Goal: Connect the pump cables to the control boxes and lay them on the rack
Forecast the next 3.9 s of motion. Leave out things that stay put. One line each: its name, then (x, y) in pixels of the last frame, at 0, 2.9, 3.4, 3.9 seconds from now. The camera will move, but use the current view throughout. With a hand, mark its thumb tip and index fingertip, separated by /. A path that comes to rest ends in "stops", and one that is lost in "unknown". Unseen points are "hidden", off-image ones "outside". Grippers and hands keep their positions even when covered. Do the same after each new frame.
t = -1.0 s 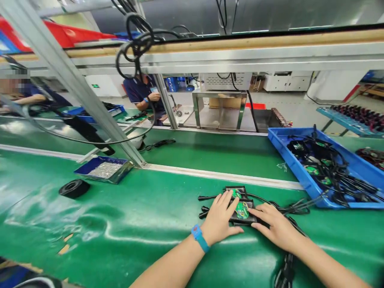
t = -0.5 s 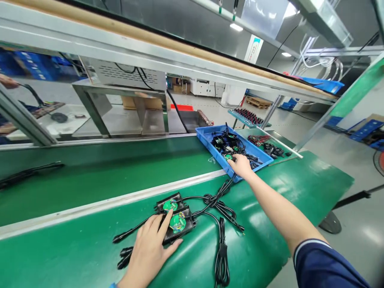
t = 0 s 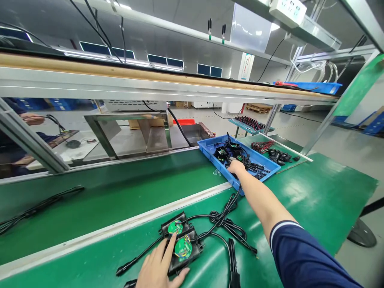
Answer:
black control box with cables: (230, 162) hidden hidden (246, 213)
left hand: (183, 263)/(175, 235) (186, 265)/(176, 233) (213, 258)/(197, 220) (182, 265)/(175, 233)

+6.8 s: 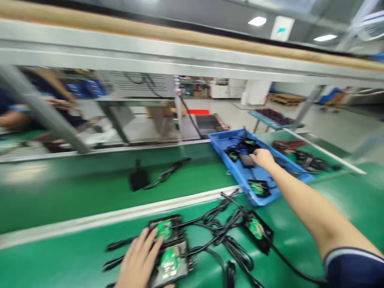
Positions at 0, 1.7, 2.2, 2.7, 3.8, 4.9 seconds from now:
blue plastic tray: (258, 164) (258, 164) (258, 164) (264, 165) (235, 187) (237, 194)
black control box with cables: hidden (265, 170) (269, 176) (285, 204) stops
black control box with cables: hidden hidden hidden hidden (219, 161) (196, 170)
right hand: (250, 154)/(253, 155) (262, 168)/(265, 168) (254, 174)/(262, 174) (233, 177)/(233, 175) (247, 217)/(249, 215) (206, 171)/(203, 171)

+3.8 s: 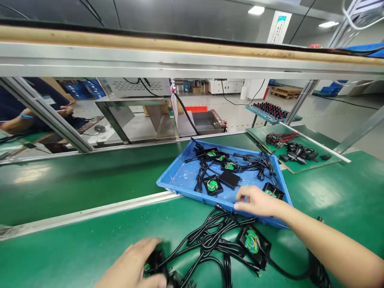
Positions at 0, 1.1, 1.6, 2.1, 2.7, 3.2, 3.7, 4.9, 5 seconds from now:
blue plastic tray: (225, 178) (230, 185) stops
black control box with cables: (211, 154) (187, 162) (182, 167) (183, 171) (186, 176) (188, 180) (188, 180) hidden hidden
black control box with cables: (230, 166) hidden (214, 162) (215, 160) (226, 168) stops
black control box with cables: hidden hidden hidden hidden (237, 133) (206, 177) (196, 134) (187, 177) (188, 176)
left hand: (167, 263)/(166, 235) (195, 156)/(190, 155) (182, 162)/(182, 161) unknown
right hand: (236, 203)/(238, 201) (198, 164)/(195, 164) (212, 167)/(217, 158) (215, 164)/(219, 162) (235, 144)/(237, 139) (215, 183)/(208, 173) (223, 150)/(227, 143) (220, 171)/(223, 165) (221, 169)/(225, 163)

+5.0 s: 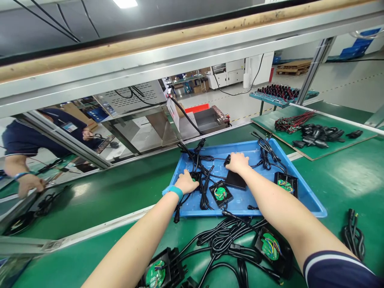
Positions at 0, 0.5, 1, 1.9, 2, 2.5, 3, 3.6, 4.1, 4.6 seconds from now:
black control box with cables: (221, 194) (221, 194) (222, 196) (254, 128) (256, 128) (213, 164) (182, 143) (205, 186) (208, 182) (207, 182)
black control box with cables: (231, 162) (236, 164) (240, 166) stops
black control box with cables: (194, 178) (194, 178) (188, 167) (194, 176) (194, 175) (189, 179) (182, 184) stops
black control box with cables: (236, 180) (236, 180) (236, 180) (236, 180) (236, 180) (236, 180) (236, 180) (236, 180) (243, 184) (239, 170)
left hand: (198, 184)/(185, 171) (199, 186)/(188, 169) (194, 174)/(183, 165) (199, 184)/(185, 168) (200, 175)/(185, 164) (219, 155)/(219, 152) (177, 137)/(177, 136) (205, 185)/(204, 179) (224, 188)/(200, 166) (218, 188)/(193, 170)
right hand: (227, 166)/(232, 159) (231, 167)/(236, 163) (209, 194)/(216, 184) (261, 120)/(258, 121) (256, 120)/(260, 121) (211, 154)/(213, 145) (212, 176)/(212, 172) (228, 157)/(221, 149) (228, 187)/(225, 176) (231, 168)/(232, 165)

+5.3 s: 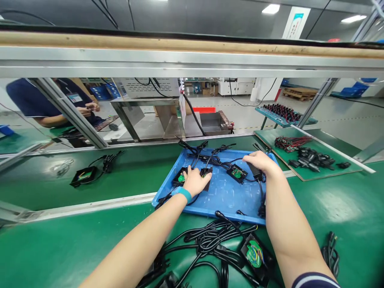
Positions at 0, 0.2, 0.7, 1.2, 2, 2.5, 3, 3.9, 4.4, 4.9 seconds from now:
black control box with cables: (204, 178) (203, 181) hidden hidden hidden hidden hidden hidden (197, 189) (197, 189)
black control box with cables: (237, 173) (237, 173) (237, 173) (237, 173) (240, 164) (276, 139) (215, 171) (216, 182) (214, 188) (213, 196)
black control box with cables: (181, 178) (181, 178) (181, 178) (181, 178) (181, 178) (181, 178) (184, 177) (188, 175) (192, 171) (209, 163)
black control box with cables: (255, 167) (268, 152) (235, 157) (215, 174) (205, 181) (202, 178) (200, 181) (199, 182) (197, 182) (203, 181)
left hand: (209, 175)/(202, 177) (210, 181)/(196, 176) (233, 155)/(234, 160) (207, 175)/(206, 177) (207, 189)/(200, 178) (206, 182)/(198, 179) (204, 172)/(190, 169) (200, 173)/(184, 169) (201, 174)/(191, 165) (209, 177)/(207, 162)
right hand: (241, 160)/(245, 164) (274, 138)/(255, 141) (245, 141)/(230, 139) (239, 140)/(232, 144) (240, 170)/(243, 165) (283, 133)/(277, 136) (208, 172)/(219, 169) (215, 183)/(220, 184) (218, 203)/(212, 178) (215, 202)/(217, 188)

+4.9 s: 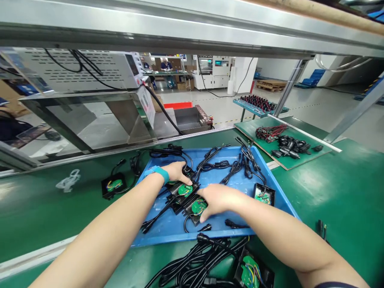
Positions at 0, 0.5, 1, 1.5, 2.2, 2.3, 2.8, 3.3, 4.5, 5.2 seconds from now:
black control box with cables: (185, 173) (176, 176) (176, 172) stops
black control box with cables: (184, 190) (174, 196) stops
black control box with cables: (114, 186) (114, 186) (124, 179) (111, 206) (17, 207) (45, 217) outside hidden (206, 286) (178, 200)
left hand: (191, 185)/(188, 166) (193, 189)/(189, 169) (148, 174)/(153, 161) (112, 215)/(118, 198) (35, 195)/(65, 197) (69, 203)/(84, 206) (50, 219)/(40, 220) outside/(145, 234) (206, 245)/(201, 230) (178, 185)/(179, 183)
right hand: (200, 217)/(202, 197) (176, 154)/(175, 149) (215, 155)/(223, 155) (201, 197)/(194, 173) (175, 200)/(170, 183) (173, 196)/(171, 181) (170, 183)/(175, 171) (148, 188)/(144, 214) (172, 167)/(175, 167) (233, 183)/(236, 182)

